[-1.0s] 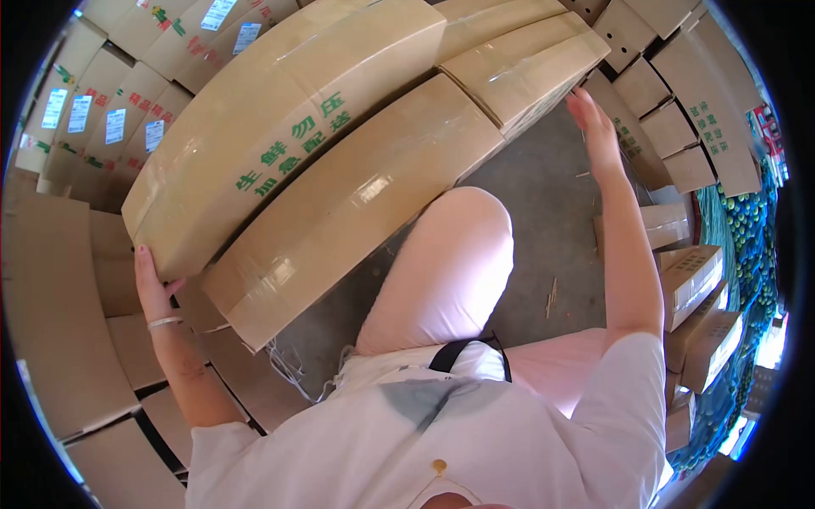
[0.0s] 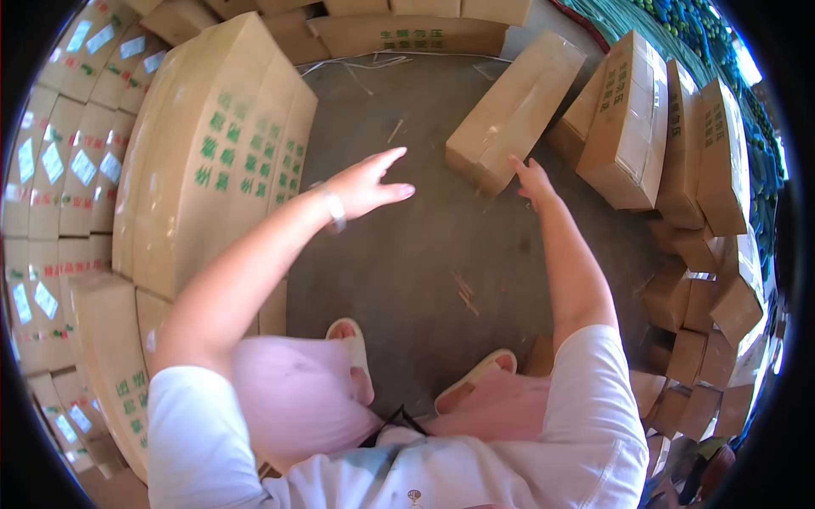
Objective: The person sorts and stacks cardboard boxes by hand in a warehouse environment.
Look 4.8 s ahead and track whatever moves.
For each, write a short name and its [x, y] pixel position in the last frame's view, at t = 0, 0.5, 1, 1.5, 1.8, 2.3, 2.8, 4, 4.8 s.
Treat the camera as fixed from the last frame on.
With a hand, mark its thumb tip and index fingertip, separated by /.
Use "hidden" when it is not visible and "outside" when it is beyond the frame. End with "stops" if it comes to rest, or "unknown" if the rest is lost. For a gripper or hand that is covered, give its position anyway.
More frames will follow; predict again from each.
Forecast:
long taped cardboard box with green print: [513, 112] [495, 128] [389, 220] [404, 205] [433, 190] [441, 200] [406, 251] [187, 423] [204, 411]
left hand: [410, 191]/[402, 150] [436, 172]/[423, 153] [279, 291]/[296, 292] [301, 262]/[323, 264] [316, 268]/[330, 272] [338, 257]/[354, 263] [289, 264]/[310, 261] outside/[209, 496] [244, 476]/[242, 462]
right hand: [509, 157]/[527, 159] [448, 214]/[460, 203] [479, 132]/[500, 126] [366, 160]/[378, 158] [499, 144]/[510, 140] [528, 119]/[548, 119] [548, 191]/[545, 196] [84, 311]/[107, 283] [125, 270]/[134, 255]

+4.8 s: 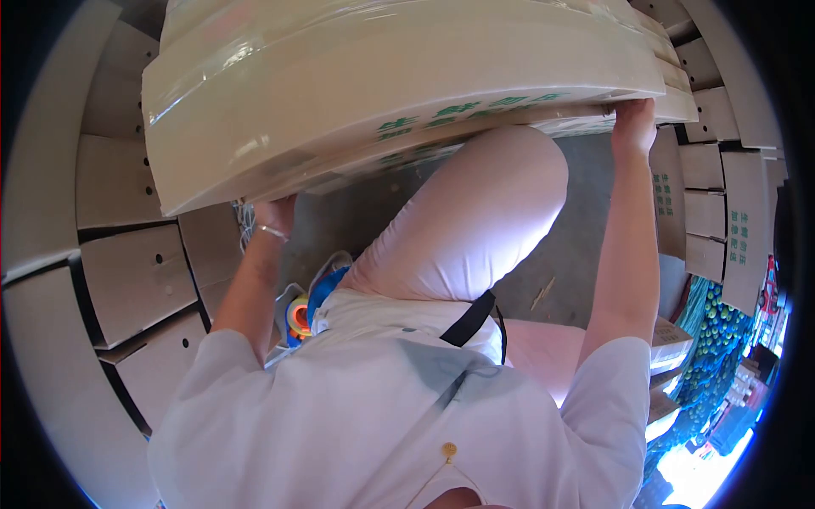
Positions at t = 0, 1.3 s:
left hand: [249, 174]/[267, 161] [256, 152]/[280, 137]
right hand: [652, 92]/[631, 72] [554, 133]/[540, 129]

